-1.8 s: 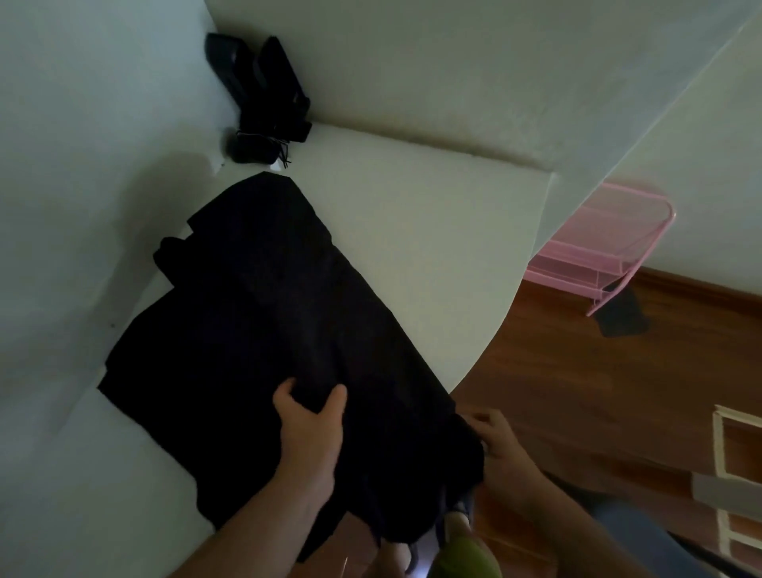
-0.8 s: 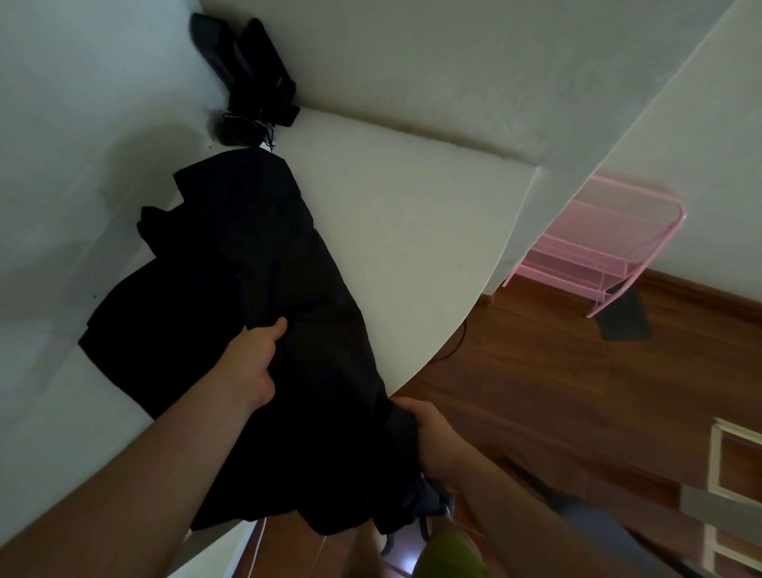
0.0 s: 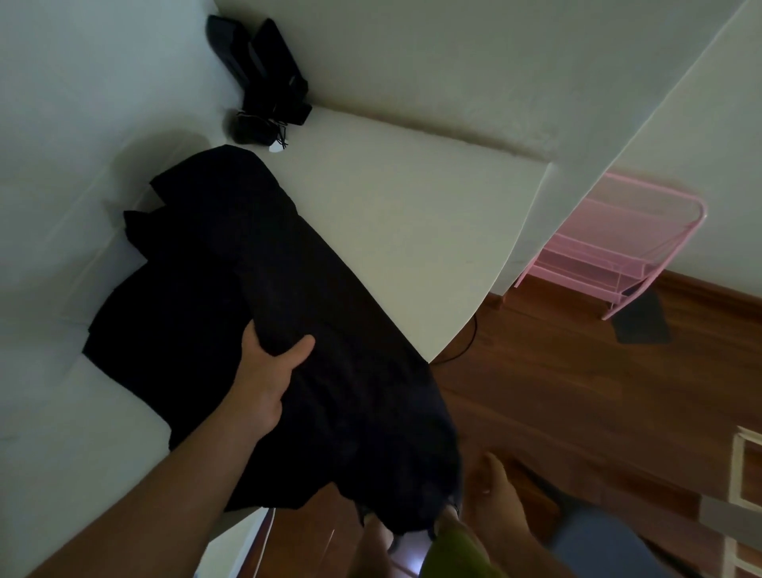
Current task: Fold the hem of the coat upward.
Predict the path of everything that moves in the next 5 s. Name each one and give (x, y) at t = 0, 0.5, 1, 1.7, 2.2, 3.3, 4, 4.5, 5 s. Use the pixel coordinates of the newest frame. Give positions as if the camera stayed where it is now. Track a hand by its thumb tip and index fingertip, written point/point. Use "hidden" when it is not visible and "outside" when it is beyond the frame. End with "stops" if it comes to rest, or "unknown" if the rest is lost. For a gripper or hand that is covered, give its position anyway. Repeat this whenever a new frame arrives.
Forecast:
black coat: (262, 328) (245, 340) (242, 355) (249, 358) (234, 365) (233, 354) (255, 324) (237, 304) (266, 309)
left hand: (317, 336)/(274, 310) (294, 409)/(272, 397) (404, 463)/(383, 447) (239, 526)/(239, 523) (256, 502)/(213, 505) outside (230, 393)/(229, 375) (298, 350)/(272, 314) (310, 407)/(311, 362)
right hand: (457, 502)/(466, 464) (309, 396)/(290, 347) (278, 370)/(276, 347) (140, 355)/(92, 405) (74, 305)/(54, 314) (224, 240)/(171, 239) (231, 252)/(197, 255) (151, 258)/(156, 257) (231, 234)/(260, 217)

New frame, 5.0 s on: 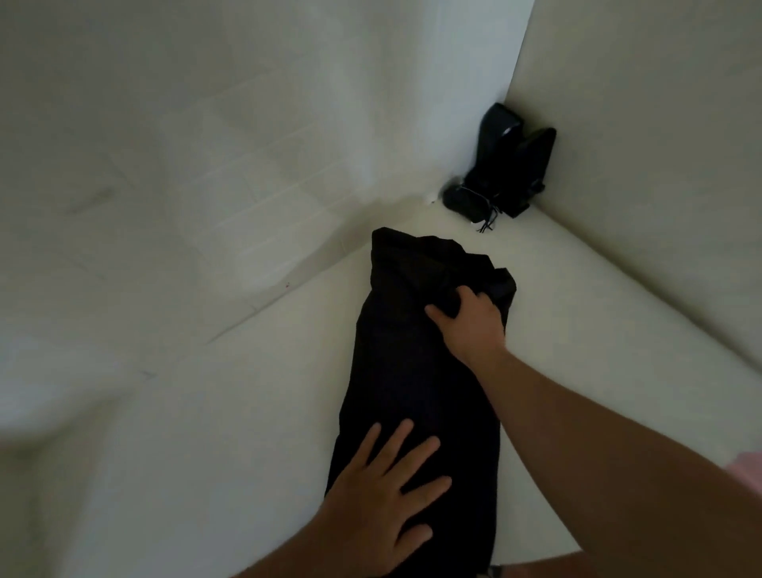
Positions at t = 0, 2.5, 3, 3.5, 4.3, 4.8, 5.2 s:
black coat: (423, 393) hidden hidden outside outside (427, 545) (440, 406)

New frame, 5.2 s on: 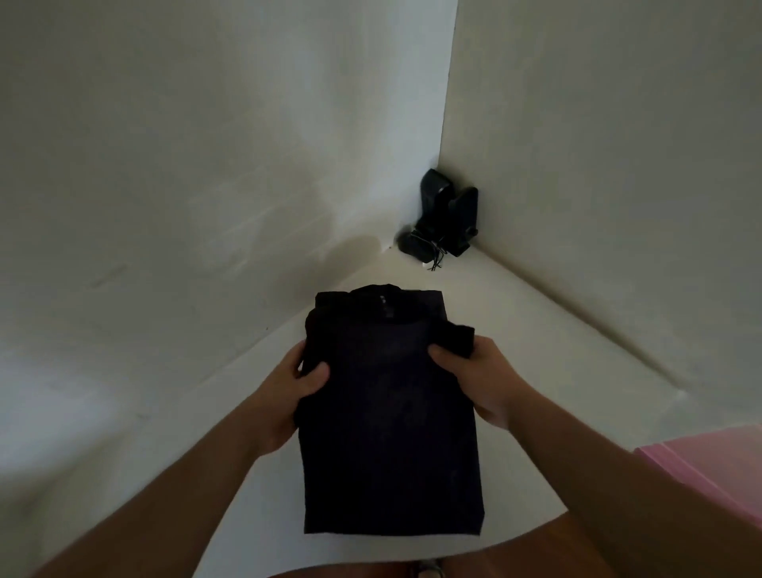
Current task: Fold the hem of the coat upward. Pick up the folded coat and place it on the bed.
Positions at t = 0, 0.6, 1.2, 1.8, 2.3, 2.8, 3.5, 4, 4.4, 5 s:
black coat: (388, 411) (380, 381) (381, 384) (377, 377) (383, 376) (368, 388) outside hidden hidden hidden
left hand: (333, 363)/(331, 342) (334, 336)/(317, 309) (367, 332)/(371, 308) (353, 387)/(355, 366) (353, 333)/(347, 349) (326, 367)/(324, 370) outside unknown
right hand: (429, 350)/(424, 345) (415, 321)/(424, 280) (375, 337)/(379, 308) (394, 375)/(391, 359) (418, 333)/(423, 345) (394, 330)/(392, 329) outside unknown

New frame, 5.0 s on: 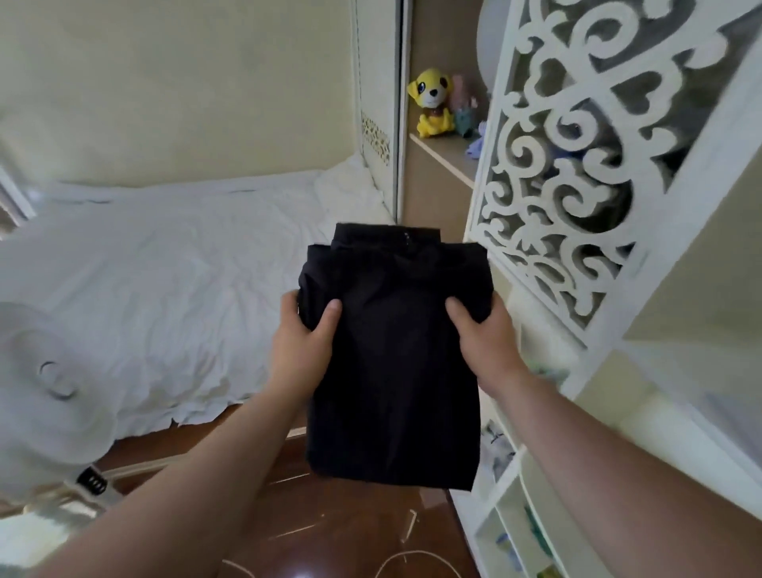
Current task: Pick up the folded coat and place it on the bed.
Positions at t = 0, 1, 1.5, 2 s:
black coat: (394, 355) (296, 227) (292, 239) (291, 277)
left hand: (335, 299)/(314, 293) (274, 207)/(255, 195) (268, 225)/(258, 218) (275, 275)/(258, 276)
right hand: (450, 297)/(462, 283) (319, 198)/(322, 197) (314, 224)/(311, 213) (303, 265)/(307, 257)

